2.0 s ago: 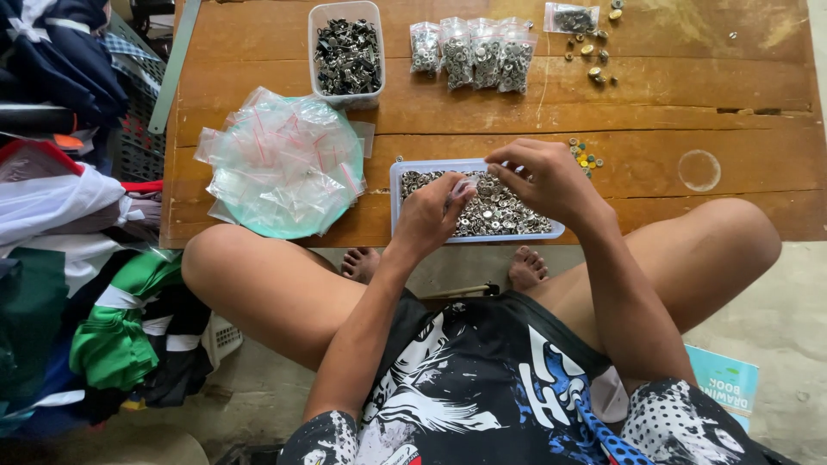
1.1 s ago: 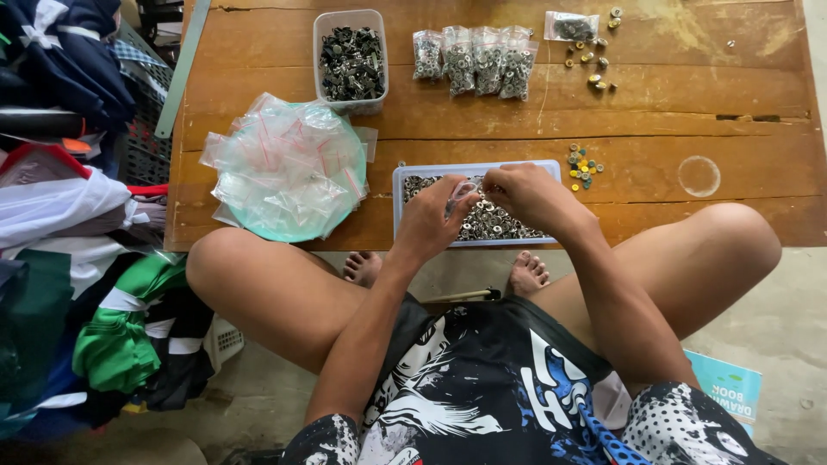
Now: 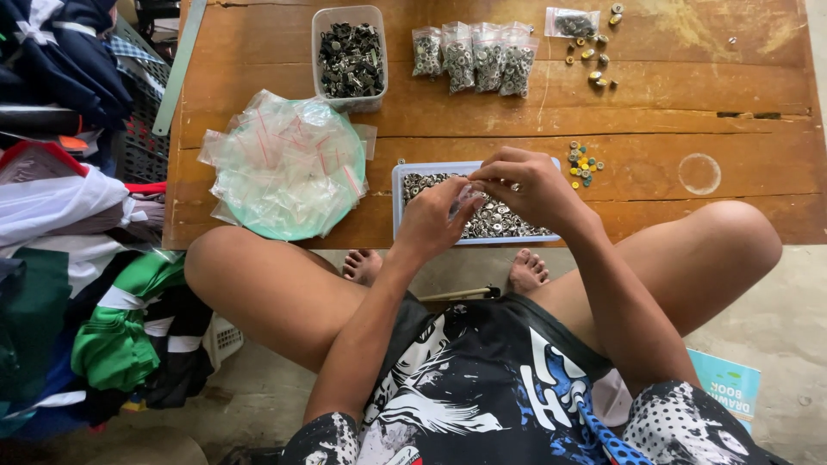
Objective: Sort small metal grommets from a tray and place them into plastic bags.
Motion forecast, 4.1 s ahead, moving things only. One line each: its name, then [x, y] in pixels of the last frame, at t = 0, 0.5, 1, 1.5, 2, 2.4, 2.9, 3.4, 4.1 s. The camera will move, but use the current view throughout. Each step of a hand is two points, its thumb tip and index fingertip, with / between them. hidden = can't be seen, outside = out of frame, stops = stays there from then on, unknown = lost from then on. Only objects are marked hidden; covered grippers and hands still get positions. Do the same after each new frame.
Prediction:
right hand: [477, 184]/[475, 181] [477, 187]/[473, 183] [491, 171]/[485, 169] [489, 214]/[486, 202] [493, 208]/[489, 201] [496, 209]/[491, 203] [495, 210]/[491, 202] [497, 200]/[497, 203] [497, 204]/[497, 205]

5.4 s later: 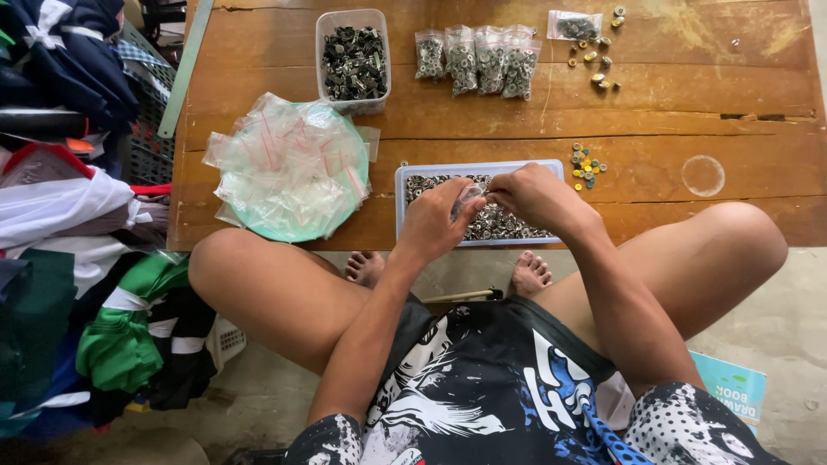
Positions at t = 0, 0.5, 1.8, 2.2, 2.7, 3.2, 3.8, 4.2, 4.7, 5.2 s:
small clear zip bag: [465, 199] [465, 198] [467, 201] [453, 186] [454, 175] [451, 190] [461, 190] stops
left hand: [483, 203]/[474, 188] [483, 203]/[474, 189] [484, 202]/[483, 186] [479, 187]/[458, 165] [467, 197]/[455, 146] [477, 196]/[459, 162] [480, 196]/[468, 182] [478, 201]/[472, 185] [483, 204]/[479, 187] [479, 198]/[476, 185]
right hand: [495, 196]/[500, 204] [493, 193]/[499, 197] [494, 202]/[479, 199] [504, 203]/[501, 196] [490, 210]/[479, 198] [494, 197]/[494, 195] [486, 174]/[476, 160] [483, 182]/[470, 173] [482, 188]/[468, 168] [496, 171]/[496, 161]

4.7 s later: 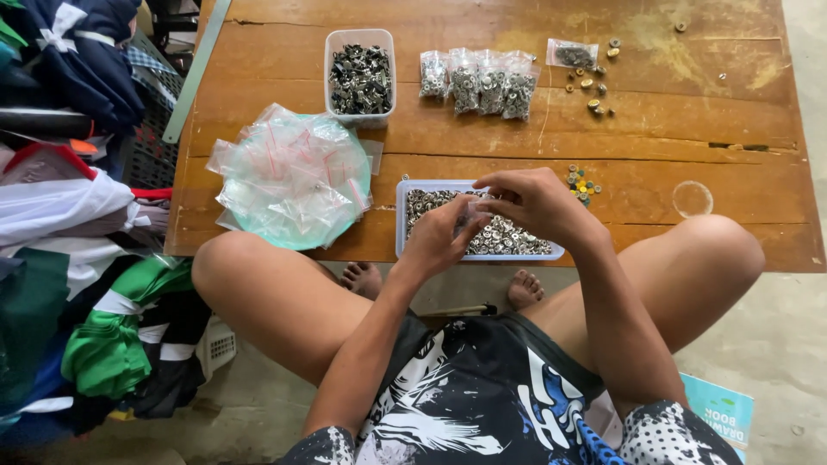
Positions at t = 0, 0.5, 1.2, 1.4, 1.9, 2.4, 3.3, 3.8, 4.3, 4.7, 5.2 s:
left hand: [486, 221]/[482, 205] [483, 216]/[480, 203] [473, 220]/[467, 180] [473, 216]/[471, 180] [480, 214]/[468, 201] [480, 213]/[469, 202] [481, 214]/[473, 205] [482, 213]/[473, 199] [474, 207]/[467, 195] stops
right hand: [486, 206]/[473, 186] [500, 190]/[499, 180] [488, 219]/[483, 218] [489, 214]/[485, 217] [490, 211]/[486, 210] [489, 202]/[486, 199] [488, 191]/[477, 184] [480, 199]/[467, 187] [491, 220]/[490, 199] [481, 227]/[471, 215] [487, 212]/[493, 214]

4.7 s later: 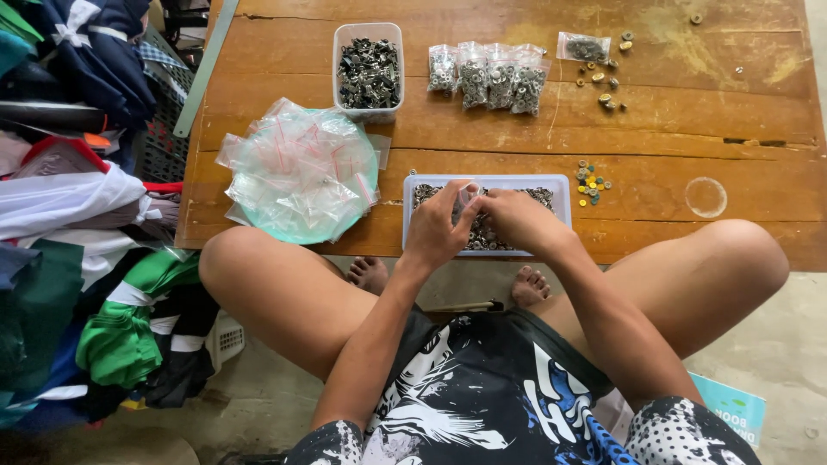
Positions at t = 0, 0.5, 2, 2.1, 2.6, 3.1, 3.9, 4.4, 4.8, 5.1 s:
small clear zip bag: [464, 200] [465, 201] [466, 202] [466, 201] [464, 203] [467, 203] [470, 215] [472, 207] [462, 184] [460, 191]
left hand: [482, 200]/[475, 191] [483, 203]/[476, 193] [483, 203]/[477, 192] [483, 204]/[477, 193] [482, 203]/[474, 191] [483, 205]/[476, 195] [494, 219]/[480, 214] [494, 213]/[487, 204] [483, 187]/[481, 180] [482, 198]/[477, 187]
right hand: [488, 222]/[477, 210] [494, 206]/[500, 208] [494, 204]/[497, 205] [502, 201]/[498, 201] [492, 216]/[482, 215] [498, 195]/[494, 194] [485, 205]/[480, 201] [501, 190]/[488, 183] [492, 231]/[489, 195] [495, 217]/[486, 209]

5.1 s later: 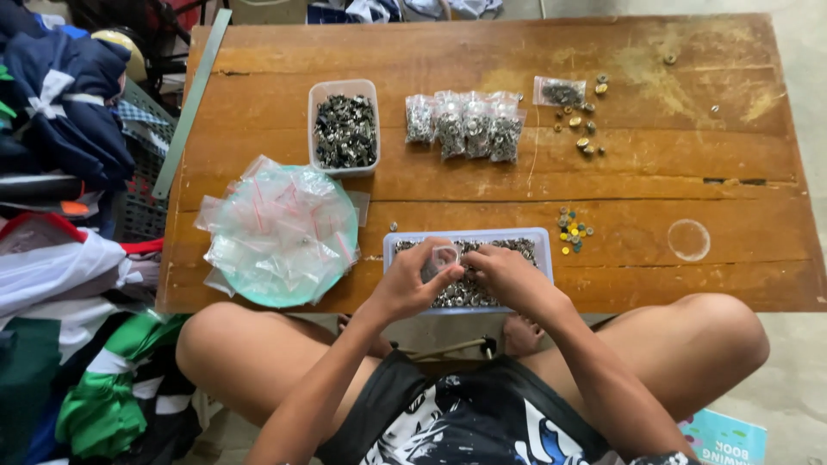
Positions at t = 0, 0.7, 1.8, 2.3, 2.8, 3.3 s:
small clear zip bag: [439, 262] [435, 259] [453, 268] stops
left hand: [461, 271]/[456, 257] [444, 251]/[454, 251] [471, 273]/[469, 259] stops
right hand: [478, 274]/[469, 267] [501, 277]/[489, 272] [488, 274]/[495, 274] [496, 271]/[488, 267] [494, 282]/[485, 282] [489, 279]/[485, 276]

